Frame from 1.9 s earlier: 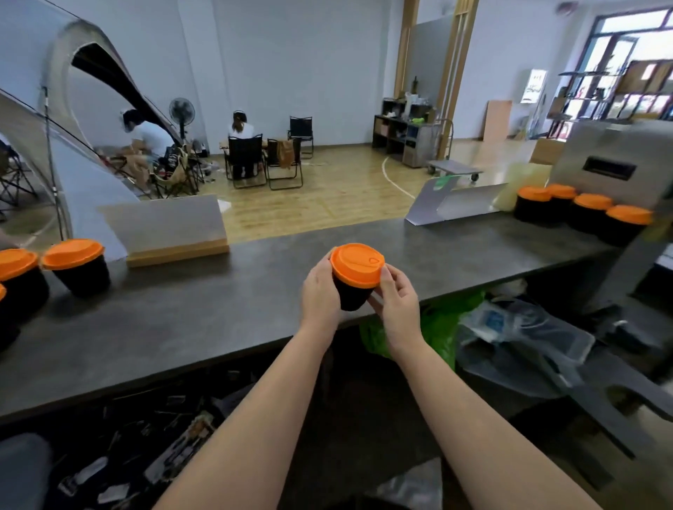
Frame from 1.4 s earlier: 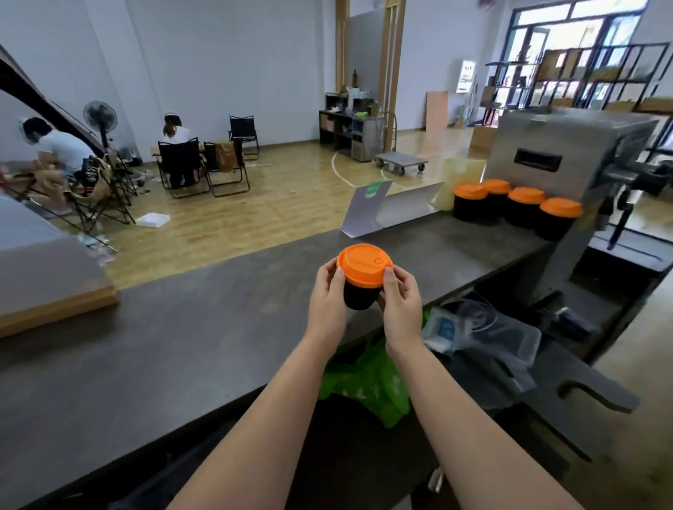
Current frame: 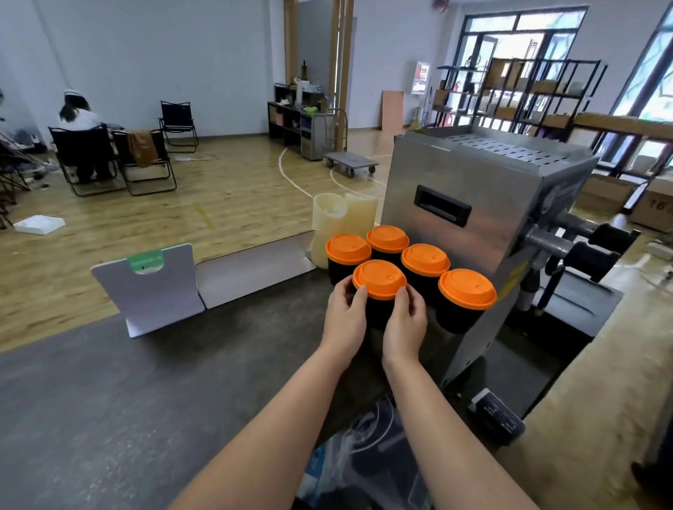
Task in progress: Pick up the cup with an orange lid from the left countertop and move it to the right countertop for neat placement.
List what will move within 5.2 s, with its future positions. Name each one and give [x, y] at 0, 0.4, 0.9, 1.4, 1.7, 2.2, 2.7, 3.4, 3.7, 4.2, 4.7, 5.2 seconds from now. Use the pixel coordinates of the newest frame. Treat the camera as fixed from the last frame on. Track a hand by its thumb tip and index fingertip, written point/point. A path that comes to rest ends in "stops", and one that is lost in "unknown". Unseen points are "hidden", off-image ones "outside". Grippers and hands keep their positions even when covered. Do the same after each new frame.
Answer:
left hand: [363, 284]/[353, 271] [364, 280]/[356, 272] [360, 282]/[357, 268] [293, 292]/[316, 288] [26, 362]/[95, 350] unknown
right hand: [403, 287]/[405, 281] [403, 283]/[404, 278] [401, 282]/[404, 279] [381, 322]/[379, 309] [197, 344]/[186, 335] unknown

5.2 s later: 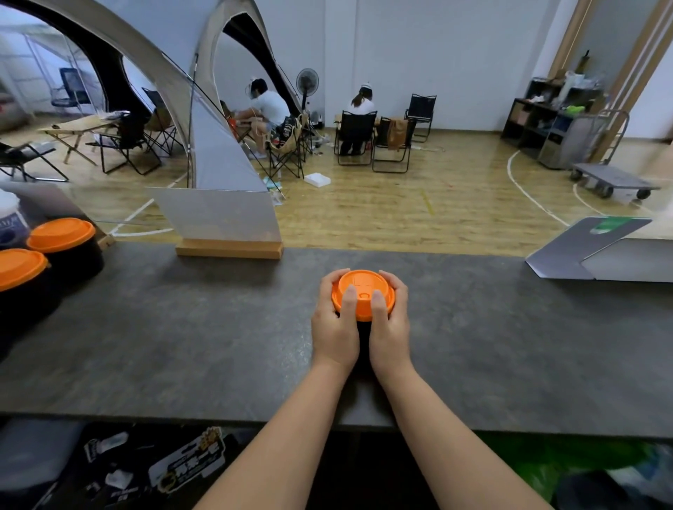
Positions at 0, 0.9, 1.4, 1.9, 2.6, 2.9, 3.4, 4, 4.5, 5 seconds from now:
left hand: [350, 286]/[351, 272] [362, 291]/[354, 274] [345, 285]/[357, 275] [347, 284]/[356, 275] [335, 287]/[356, 273] [339, 287]/[356, 275] [338, 288]/[359, 274] [337, 286]/[346, 265] [339, 298]/[357, 281] [349, 296]/[362, 272]
right hand: [375, 291]/[378, 272] [369, 291]/[377, 272] [395, 293]/[376, 280] [396, 292]/[384, 283] [395, 295]/[382, 277] [399, 294]/[385, 278] [397, 296]/[384, 277] [403, 294]/[388, 278] [406, 293]/[397, 282] [402, 297]/[390, 279]

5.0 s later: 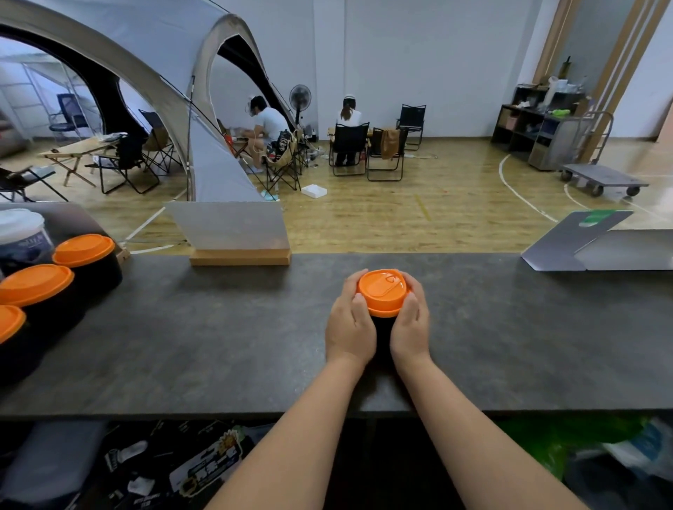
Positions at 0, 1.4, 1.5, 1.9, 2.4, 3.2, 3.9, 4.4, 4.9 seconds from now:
black cup with orange lid: [382, 303] [442, 307] [508, 307] outside outside outside hidden hidden hidden
black cup with orange lid: [13, 343] [13, 343] [13, 343] [13, 343] [13, 343] [13, 343] [13, 343] [13, 343] [25, 353]
left hand: [359, 293]/[368, 271] [403, 294]/[416, 293] [468, 299]/[488, 292] outside outside outside [395, 308]/[406, 300] outside outside
right hand: [407, 293]/[395, 277] [463, 302]/[457, 289] [537, 304]/[525, 289] outside outside outside [555, 317]/[541, 308] [101, 321]/[80, 321] [40, 328]/[19, 324]

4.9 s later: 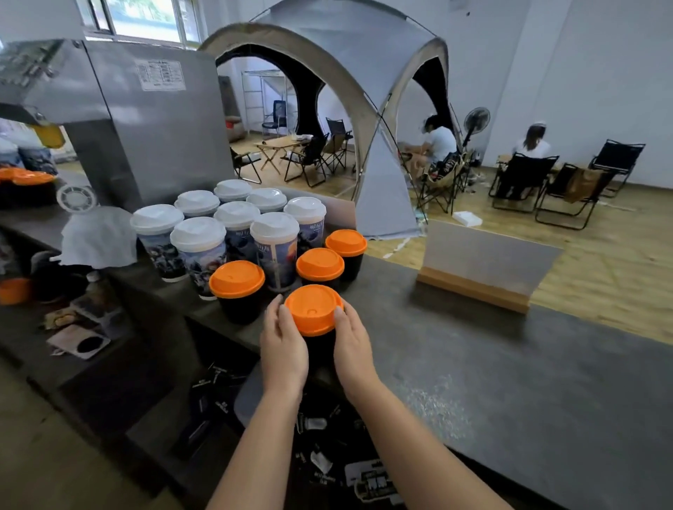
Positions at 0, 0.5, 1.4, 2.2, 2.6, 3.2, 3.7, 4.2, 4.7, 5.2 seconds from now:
black cup with orange lid: [314, 322] [512, 365] [540, 385] [542, 394] [543, 393] [547, 390] [537, 390] [538, 391] [538, 398] [542, 398]
left hand: [278, 302]/[279, 292] [483, 333]/[481, 309] [514, 356]/[524, 342] [511, 356]/[504, 352] [513, 361]/[540, 347] [538, 370]/[553, 361] [521, 360]/[522, 340] [516, 359]/[526, 337] [511, 357]/[533, 347] [515, 361]/[531, 349]
right hand: [336, 308]/[325, 299] [558, 355]/[510, 351] [591, 385]/[565, 354] [606, 387]/[569, 363] [576, 376]/[567, 357] [576, 374]/[575, 363] [583, 382]/[566, 369] [580, 383]/[559, 356] [583, 391]/[557, 363] [589, 391]/[562, 366]

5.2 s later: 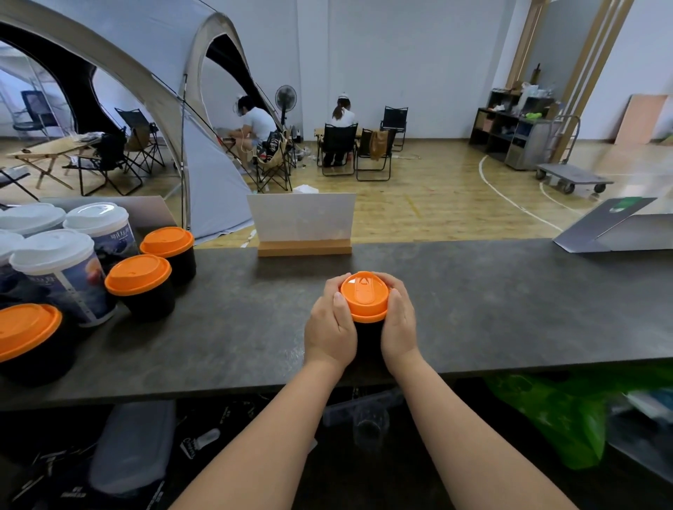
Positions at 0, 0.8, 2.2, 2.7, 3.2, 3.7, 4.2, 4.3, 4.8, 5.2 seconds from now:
black cup with orange lid: [366, 308] [370, 306] [373, 308] [371, 306] [371, 309] [393, 317] [503, 307] [547, 311] outside outside
left hand: [339, 289]/[350, 276] [346, 290]/[356, 275] [357, 290]/[359, 276] [368, 309]/[362, 283] [368, 297]/[366, 283] [372, 301]/[381, 285] [492, 321]/[466, 280] [532, 325]/[503, 282] [662, 323]/[634, 276] outside
right hand: [389, 288]/[372, 279] [395, 290]/[380, 278] [391, 289]/[381, 277] [382, 313]/[378, 277] [380, 306]/[387, 279] [424, 301]/[417, 286] [513, 290]/[499, 274] [555, 293]/[541, 275] outside outside

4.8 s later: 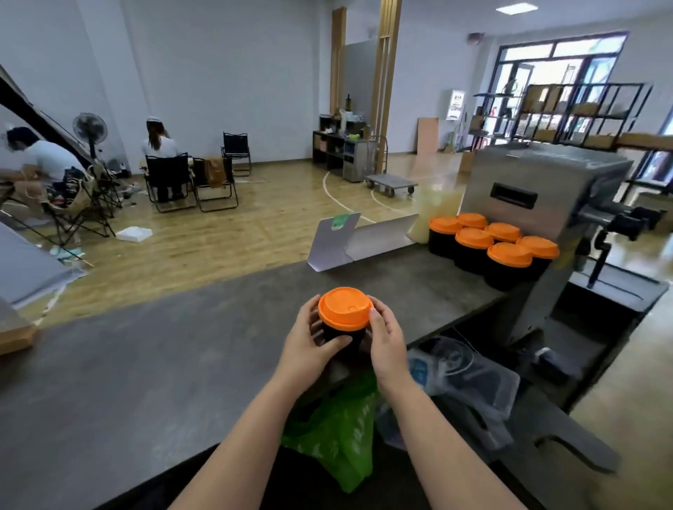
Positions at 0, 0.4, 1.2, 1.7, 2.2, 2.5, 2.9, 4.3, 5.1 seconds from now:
black cup with orange lid: [345, 320] [401, 267] [426, 236] [423, 234] [423, 231] hidden hidden hidden hidden
left hand: [349, 339]/[326, 298] [407, 285]/[386, 259] [426, 250]/[406, 232] [416, 252]/[390, 235] [309, 284]/[316, 276] [27, 420]/[49, 399] outside outside outside
right hand: [371, 308]/[363, 298] [426, 266]/[419, 263] [442, 236]/[432, 232] [442, 242]/[435, 240] [377, 277]/[364, 272] [206, 340]/[183, 340] outside outside outside

